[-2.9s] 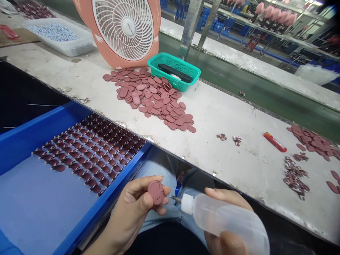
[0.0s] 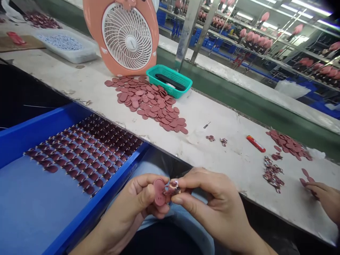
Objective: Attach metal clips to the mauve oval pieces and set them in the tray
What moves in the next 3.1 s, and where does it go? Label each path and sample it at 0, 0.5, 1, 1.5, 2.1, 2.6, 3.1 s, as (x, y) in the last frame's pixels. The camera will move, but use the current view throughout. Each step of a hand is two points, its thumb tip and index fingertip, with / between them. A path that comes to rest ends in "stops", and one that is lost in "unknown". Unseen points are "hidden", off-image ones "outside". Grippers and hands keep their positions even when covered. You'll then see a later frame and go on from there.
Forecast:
mauve oval piece: (159, 192) (161, 193) (160, 190) (160, 189) (160, 199) (159, 188) (158, 186)
small metal clip: (173, 187) (170, 192) (165, 191) (164, 191) (159, 211) (159, 190) (159, 188)
left hand: (158, 185)/(168, 187) (159, 186)/(169, 188) (160, 178)/(168, 189) (161, 179)/(168, 187) (163, 200)/(167, 192) (159, 181)/(164, 188) (157, 177)/(166, 182)
right hand: (171, 198)/(173, 192) (171, 203)/(170, 196) (168, 199)/(169, 196) (168, 199)/(167, 196) (172, 214)/(159, 210) (166, 204)/(164, 185) (166, 193)/(159, 187)

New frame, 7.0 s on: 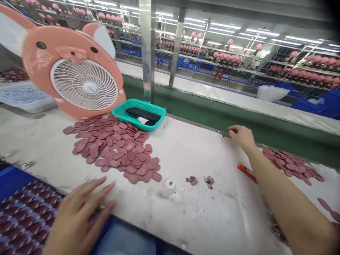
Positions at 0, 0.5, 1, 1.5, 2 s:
small metal clip: (229, 132) (193, 203) stops
left hand: (115, 199)/(120, 182) (114, 231)/(124, 226) outside outside outside
right hand: (226, 131)/(227, 130) (193, 198)/(186, 193) outside outside (158, 194)/(170, 186)

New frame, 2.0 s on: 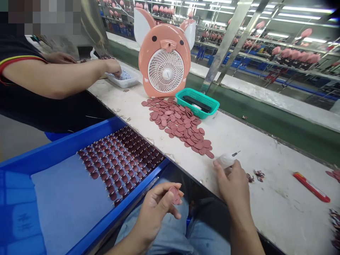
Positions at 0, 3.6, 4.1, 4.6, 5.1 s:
clear plastic glue bottle: (226, 162) (245, 245) (225, 165) (219, 167) (219, 167)
mauve oval piece: (175, 196) (181, 204) (182, 201) (182, 198) (192, 216)
small metal clip: (243, 180) (243, 180) (243, 180) (244, 178) (227, 214)
left hand: (174, 191)/(180, 187) (179, 199)/(183, 196) unknown
right hand: (215, 161)/(222, 162) outside/(230, 219) (211, 169)/(216, 158) (251, 183)/(243, 179) (233, 219)/(229, 210)

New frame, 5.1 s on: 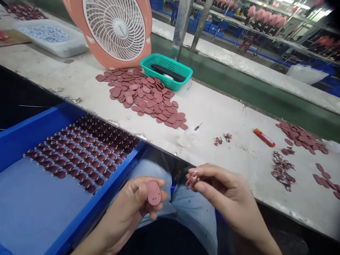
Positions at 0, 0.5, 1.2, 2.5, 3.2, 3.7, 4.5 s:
mauve oval piece: (154, 193) (154, 198) (155, 195) (153, 193) (152, 195) (150, 192) (145, 198)
small metal clip: (192, 179) (163, 191) (162, 194) (156, 201) (155, 201) (152, 186) (146, 194)
left hand: (150, 181)/(162, 187) (148, 185)/(156, 209) (151, 182)/(161, 198) (152, 185)/(160, 201) (153, 183)/(160, 197) (150, 179)/(154, 192) (142, 184)/(150, 198)
right hand: (195, 183)/(192, 176) (164, 199)/(159, 194) (165, 198)/(159, 195) (161, 204)/(154, 204) (160, 203)/(154, 204) (165, 190)/(156, 181) (147, 201)/(144, 213)

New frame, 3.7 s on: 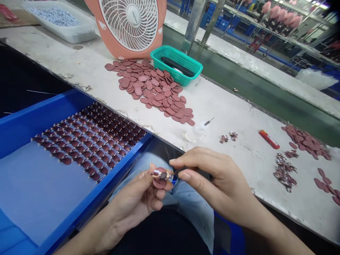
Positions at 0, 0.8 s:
mauve oval piece: (160, 179) (156, 185)
small metal clip: (161, 175) (156, 181)
left hand: (161, 166)/(163, 181) (154, 171)/(159, 185)
right hand: (178, 177)/(169, 168) (160, 186)/(158, 197)

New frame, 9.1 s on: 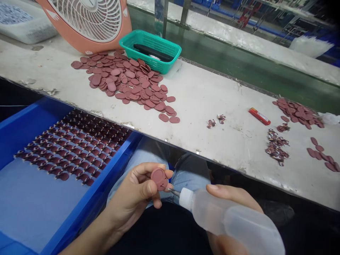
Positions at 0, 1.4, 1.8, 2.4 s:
clear plastic glue bottle: (231, 221) hidden (203, 135) (190, 106)
mauve oval piece: (159, 178) (156, 177) (137, 162) (138, 158)
left hand: (157, 182)/(162, 168) (159, 179)/(161, 166) (139, 159)/(137, 151) (141, 154)/(138, 148)

